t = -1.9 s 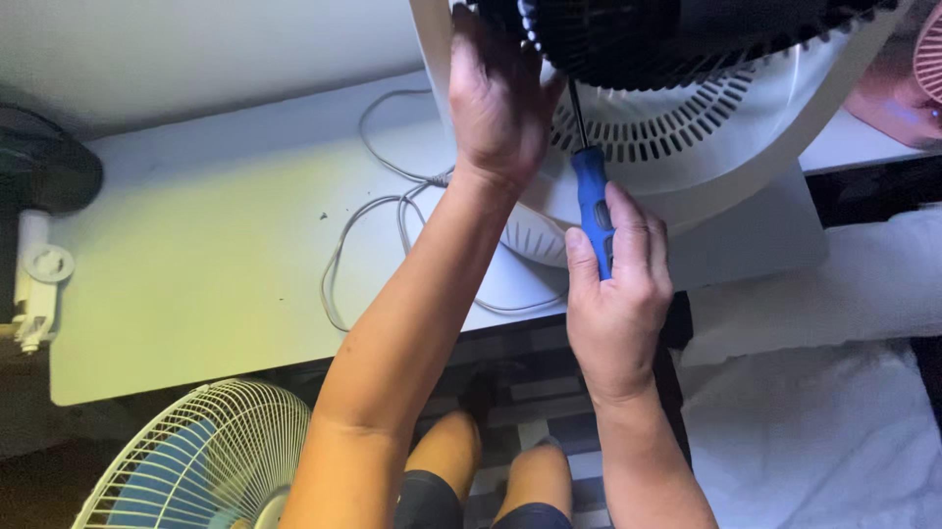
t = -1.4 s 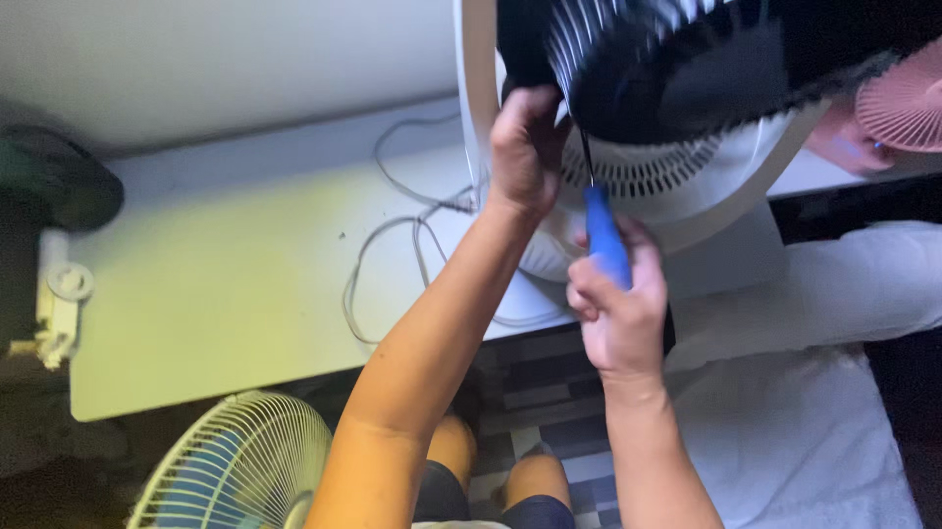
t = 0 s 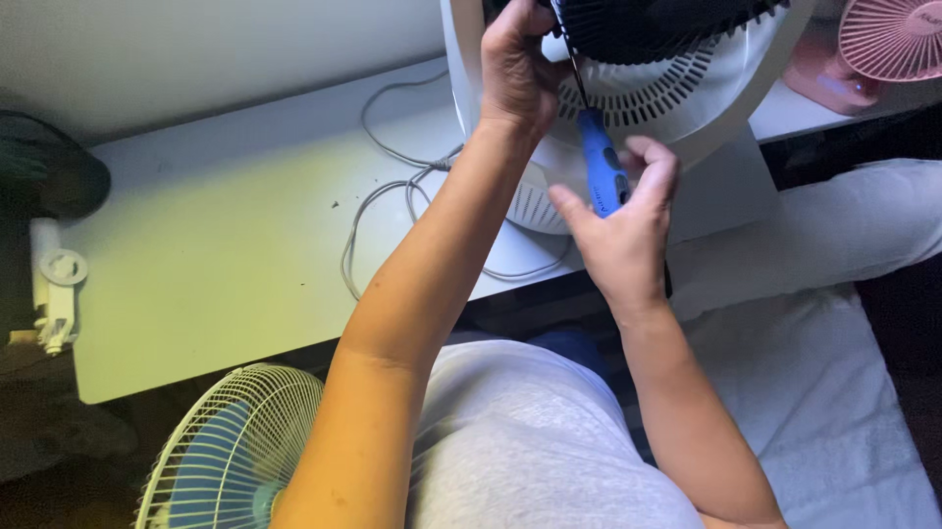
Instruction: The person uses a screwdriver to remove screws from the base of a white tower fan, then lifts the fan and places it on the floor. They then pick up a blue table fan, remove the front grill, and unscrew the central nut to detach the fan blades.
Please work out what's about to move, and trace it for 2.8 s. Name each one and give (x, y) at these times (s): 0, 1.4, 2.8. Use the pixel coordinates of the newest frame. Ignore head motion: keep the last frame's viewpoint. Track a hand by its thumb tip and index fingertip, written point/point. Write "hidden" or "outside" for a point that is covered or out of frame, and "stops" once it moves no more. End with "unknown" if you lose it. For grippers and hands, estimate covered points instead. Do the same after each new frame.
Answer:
left hand: (533, 10)/(533, 18) (513, 51)/(524, 28) (611, 126)/(586, 99)
right hand: (564, 196)/(633, 158) (558, 188)/(586, 153) (590, 185)/(626, 162)

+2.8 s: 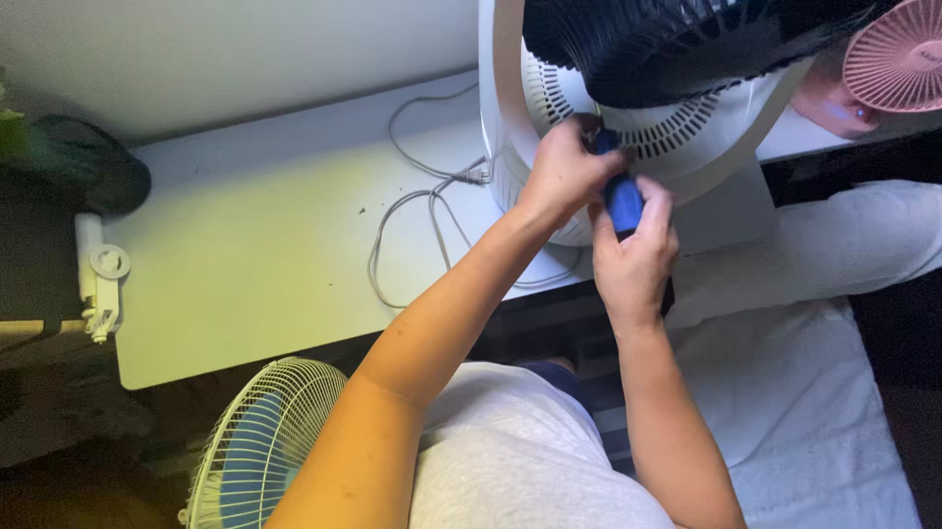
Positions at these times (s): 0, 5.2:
blue-handled screwdriver: (611, 165) (621, 196)
right hand: (600, 212)/(633, 192) (597, 239)/(629, 213)

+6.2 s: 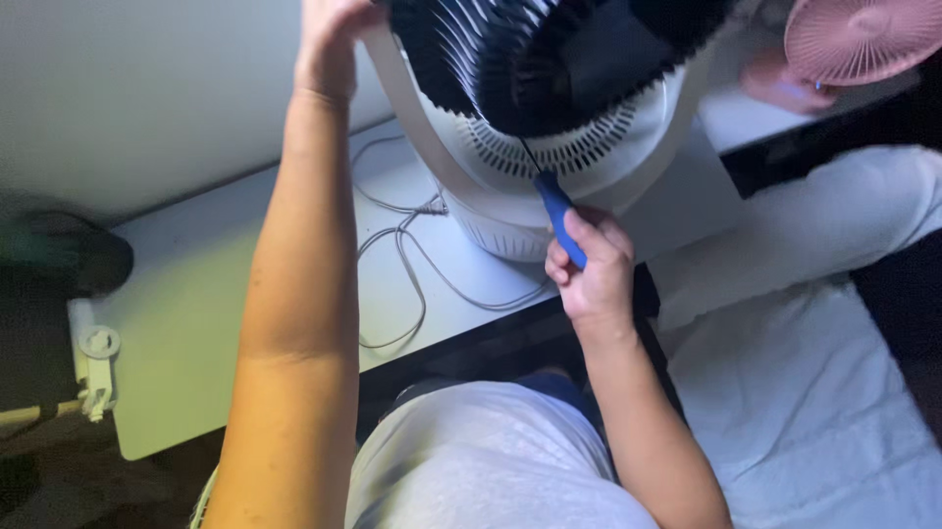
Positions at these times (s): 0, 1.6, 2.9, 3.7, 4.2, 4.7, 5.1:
blue-handled screwdriver: (553, 197) (545, 198) (621, 306) (715, 333) (698, 330) (711, 335) (708, 343)
white tower fan with black grille: (545, 110) (557, 128) stops
small metal screw: hidden hidden (503, 242) (641, 270) (625, 260) (643, 268) (646, 285)
left hand: outside (354, 135)/(347, 130) (498, 247)/(501, 227) (630, 255)/(635, 251) (615, 255)/(619, 247) (633, 262)/(641, 259) (631, 281)/(643, 279)
right hand: (575, 206)/(571, 203) (570, 214)/(558, 223) (636, 358)/(644, 310) (737, 368)/(746, 326) (722, 364)/(727, 325) (740, 372)/(746, 333) (730, 372)/(738, 337)

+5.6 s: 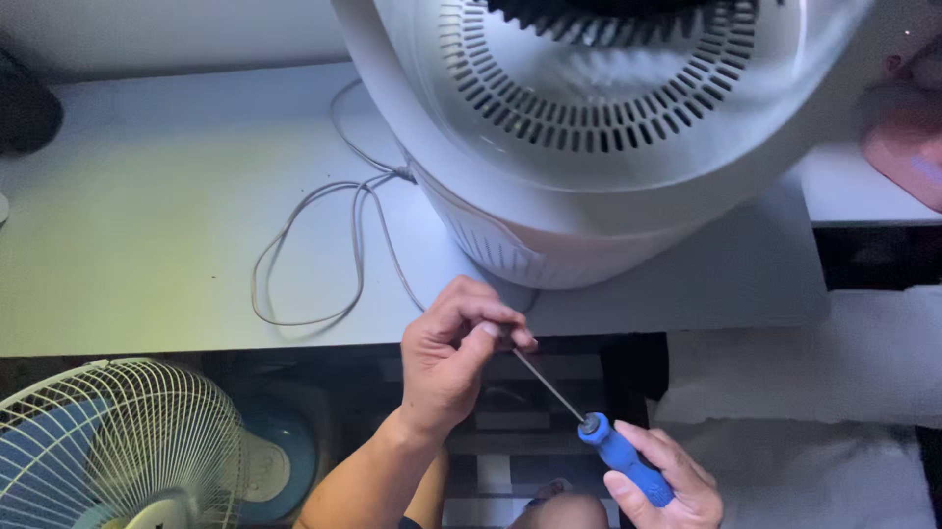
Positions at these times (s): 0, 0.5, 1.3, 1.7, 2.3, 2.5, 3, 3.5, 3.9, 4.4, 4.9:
blue-handled screwdriver: (595, 429) (560, 411) (693, 417) (724, 319) (729, 331) (761, 342) (871, 215) outside outside (857, 240) (713, 310)
small metal screw: (505, 336) (546, 306) (623, 250) (628, 146) (560, 220) (592, 248) outside outside outside outside (551, 63)
left hand: (492, 322)/(504, 320) (452, 292)/(454, 266) (695, 354)/(706, 339) (695, 342)/(703, 309) (710, 366)/(730, 346) (741, 372)/(751, 348) (861, 356)/(834, 282) outside outside (738, 206)/(759, 171) (526, 75)/(548, 50)
right hand: (610, 473)/(630, 427) (578, 456)/(595, 410) (668, 489)/(718, 420) (716, 393)/(806, 359) (768, 393)/(818, 350) (807, 402)/(856, 349) (834, 313)/(864, 276) (887, 326)/(912, 279) outside/(884, 274) (803, 345)/(824, 273) (702, 368)/(757, 319)

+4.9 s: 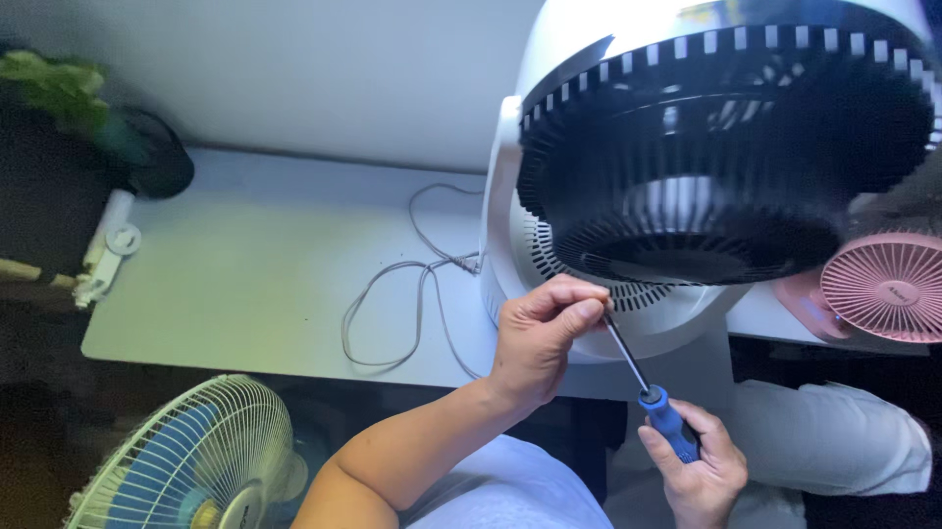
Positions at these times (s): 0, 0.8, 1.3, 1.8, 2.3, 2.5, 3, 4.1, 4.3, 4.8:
blue-handled screwdriver: (653, 397) (611, 378) (612, 381) (669, 435) (719, 483) (698, 464) (655, 448) (675, 440) (675, 436) (707, 403)
small metal screw: (605, 306) (541, 308) (539, 308) hidden hidden hidden hidden (687, 364) (685, 360) (731, 312)
left hand: (594, 308)/(604, 299) (530, 300)/(539, 297) (529, 306)/(538, 300) (631, 346)/(638, 343) (751, 403)/(755, 407) (728, 391)/(734, 396) (718, 385)/(726, 403) (697, 383)/(710, 377) (691, 389)/(706, 370) (560, 341)/(601, 298)
right hand: (645, 427)/(674, 405) (610, 409)/(633, 382) (611, 409)/(633, 382) (663, 461)/(701, 441) (707, 504)/(735, 486) (687, 486)/(715, 472) (659, 476)/(648, 440) (666, 469)/(667, 449) (668, 464)/(670, 443) (694, 446)/(717, 423)

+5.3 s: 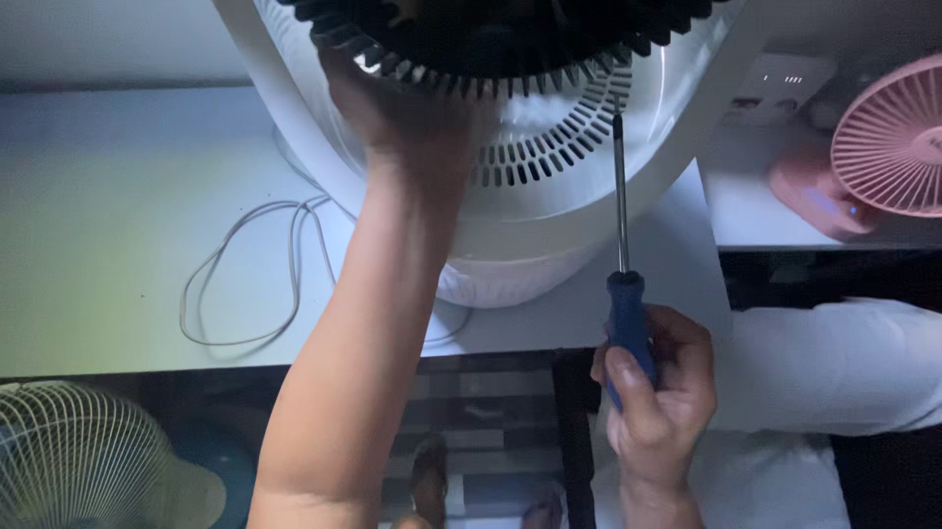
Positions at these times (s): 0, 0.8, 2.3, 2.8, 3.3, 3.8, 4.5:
blue-handled screwdriver: (626, 279) (643, 263) (630, 243) (626, 223) (619, 217) stops
white tower fan with black grille: (493, 103) (495, 81) (524, 109) (518, 111) (511, 109) (510, 102) (498, 43)
small metal screw: (617, 107) (625, 89) hidden hidden hidden hidden hidden
left hand: (332, 16)/outside (278, 26)/(405, 6) (341, 80)/(439, 49) (346, 82)/(443, 51) (341, 78)/(435, 51) (357, 77)/(446, 41) (371, 53)/(448, 17)
right hand: (620, 356)/(644, 317) (640, 351)/(668, 305) (626, 312)/(651, 282) (620, 289)/(652, 263) (620, 272)/(628, 253) (653, 281)/(620, 253) (638, 243)/(645, 225)

